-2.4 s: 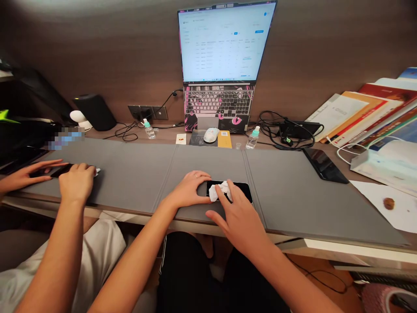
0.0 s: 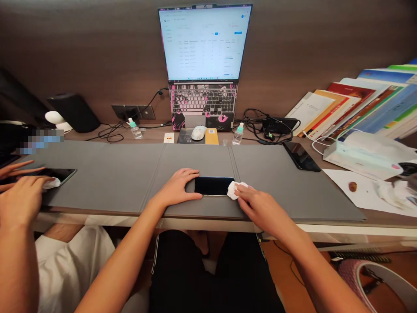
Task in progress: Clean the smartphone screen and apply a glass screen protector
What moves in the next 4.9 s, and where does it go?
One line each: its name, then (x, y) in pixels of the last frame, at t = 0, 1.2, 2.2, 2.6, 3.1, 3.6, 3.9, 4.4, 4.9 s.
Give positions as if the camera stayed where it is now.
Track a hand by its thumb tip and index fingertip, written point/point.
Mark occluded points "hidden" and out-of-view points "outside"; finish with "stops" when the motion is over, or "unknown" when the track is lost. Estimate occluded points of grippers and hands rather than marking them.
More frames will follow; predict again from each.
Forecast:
black smartphone with silver edge: (215, 186) (214, 184) (215, 185) (214, 185) (214, 184) (213, 173) stops
crumpled white tissue: (237, 190) (230, 191) (196, 178) (234, 182) (232, 181) (210, 167) (208, 166) (218, 167) (243, 165)
left hand: (200, 195)/(201, 175) (192, 177)/(201, 176) (192, 178)/(198, 171) (200, 195)/(200, 173) (200, 193)/(202, 177) (200, 182)/(201, 168) (200, 183)/(201, 168) stops
right hand: (239, 196)/(229, 192) (236, 203)/(222, 194) (198, 181)/(191, 180) (235, 189)/(227, 184) (232, 191)/(224, 184) (216, 180)/(206, 177) (213, 187)/(204, 175) (220, 177)/(216, 180) (237, 160)/(241, 167)

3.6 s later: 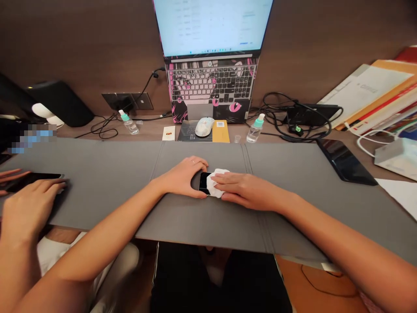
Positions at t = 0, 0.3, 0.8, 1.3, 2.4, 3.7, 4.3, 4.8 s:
black smartphone with silver edge: (222, 184) (221, 183) (221, 186) (225, 187) (214, 172) (221, 176) (222, 180) (224, 182)
crumpled white tissue: (218, 183) (215, 179) (230, 181) (266, 178) (270, 167) stops
left hand: (205, 197)/(206, 177) (205, 198)/(207, 177) (208, 203)/(206, 177) (209, 200)/(205, 180) (220, 198)/(215, 152) (224, 205)/(225, 155) (228, 213)/(227, 159) (231, 215)/(231, 156)
right hand: (225, 197)/(212, 191) (222, 207)/(210, 188) (232, 193)/(225, 195) (256, 169)/(260, 177) (210, 205)/(218, 148) (219, 202)/(223, 160) (222, 210)/(222, 162) (226, 213)/(227, 165)

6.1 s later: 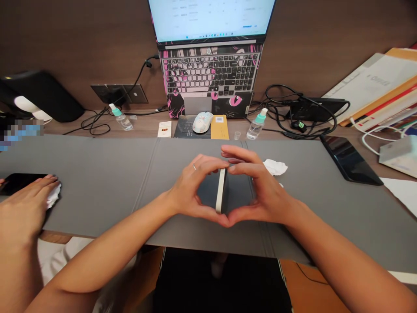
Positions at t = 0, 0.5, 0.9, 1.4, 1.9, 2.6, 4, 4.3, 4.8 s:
black smartphone with silver edge: (222, 191) (220, 192) (220, 189) (220, 187) (206, 180) (208, 195) (223, 195) (219, 190) (220, 192)
glass screen protector: hidden hidden (228, 187) (230, 188) (286, 180) (249, 148) (225, 161) stops
clear spray bottle with teal top: (257, 124) (257, 124) (257, 124) (257, 124) (257, 124) (257, 124) (257, 128) (268, 126) (258, 181)
left hand: (232, 229)/(233, 167) (230, 228)/(230, 167) (229, 226)/(229, 165) (227, 219)/(226, 164) (196, 185)/(199, 158) (193, 202)/(204, 176) (214, 208)/(214, 181) (211, 204)/(210, 179) (211, 204)/(211, 179)
right hand: (226, 227)/(228, 173) (227, 226)/(233, 173) (224, 218)/(232, 172) (231, 210)/(241, 165) (331, 164)/(275, 128) (260, 154)/(269, 115) (250, 124)/(257, 106) (271, 120)/(284, 86) (258, 164)/(233, 148)

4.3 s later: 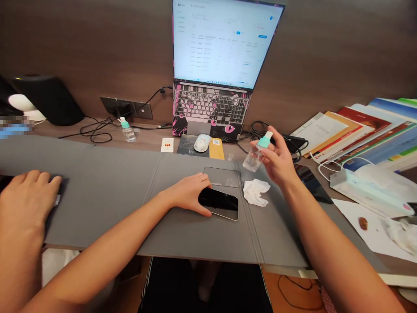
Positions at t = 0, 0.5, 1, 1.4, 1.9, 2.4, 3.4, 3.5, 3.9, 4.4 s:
crumpled white tissue: (256, 192) (256, 192) (256, 192) (256, 192) (256, 192) (256, 192) (256, 192) (256, 192) (251, 191) (237, 210)
clear spray bottle with teal top: (257, 153) (254, 192) (234, 196) hidden hidden hidden (248, 154) stops
left hand: (210, 216)/(209, 193) (210, 216)/(210, 193) (211, 217)/(209, 193) (203, 216)/(206, 186) (202, 216)/(205, 190) (202, 216)/(205, 191) (197, 170)/(196, 177) (196, 170)/(195, 179) (200, 174)/(199, 181) (196, 173)/(199, 173)
right hand: (259, 150)/(267, 127) (253, 181)/(234, 168) (223, 198)/(213, 188) (220, 195)/(210, 187) (217, 196)/(208, 188) (243, 207)/(234, 199) (245, 148)/(247, 145) (248, 151)/(253, 142) (250, 201)/(244, 191) (245, 222)/(234, 207)

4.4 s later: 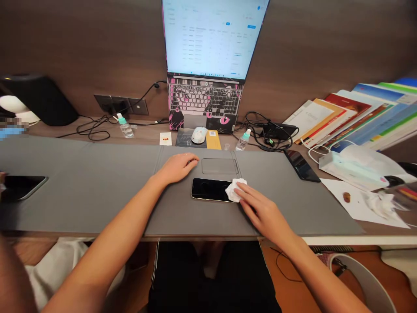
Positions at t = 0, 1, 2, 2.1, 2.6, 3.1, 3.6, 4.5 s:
crumpled white tissue: (236, 190) (230, 190) (223, 187) (225, 190) (223, 181) (224, 194) (219, 185) (241, 190)
right hand: (243, 201)/(233, 190) (237, 196)/(227, 190) (228, 188)/(225, 192) (228, 187)/(224, 191) (230, 184)/(227, 189) (226, 188)/(224, 194) (224, 186)/(221, 191) (242, 189)/(236, 183)

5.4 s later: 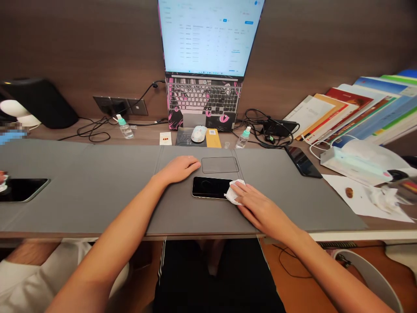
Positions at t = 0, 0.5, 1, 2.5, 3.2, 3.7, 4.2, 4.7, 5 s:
crumpled white tissue: (235, 191) (231, 184) (229, 187) (226, 187) (225, 182) (200, 186) (224, 178) (233, 190) (208, 172)
right hand: (241, 205)/(232, 204) (229, 209)/(222, 188) (223, 217)/(219, 193) (215, 220)/(215, 191) (204, 209)/(212, 185) (185, 225)/(192, 191) (201, 201)/(211, 181) (218, 217)/(222, 190) (187, 199)/(198, 176)

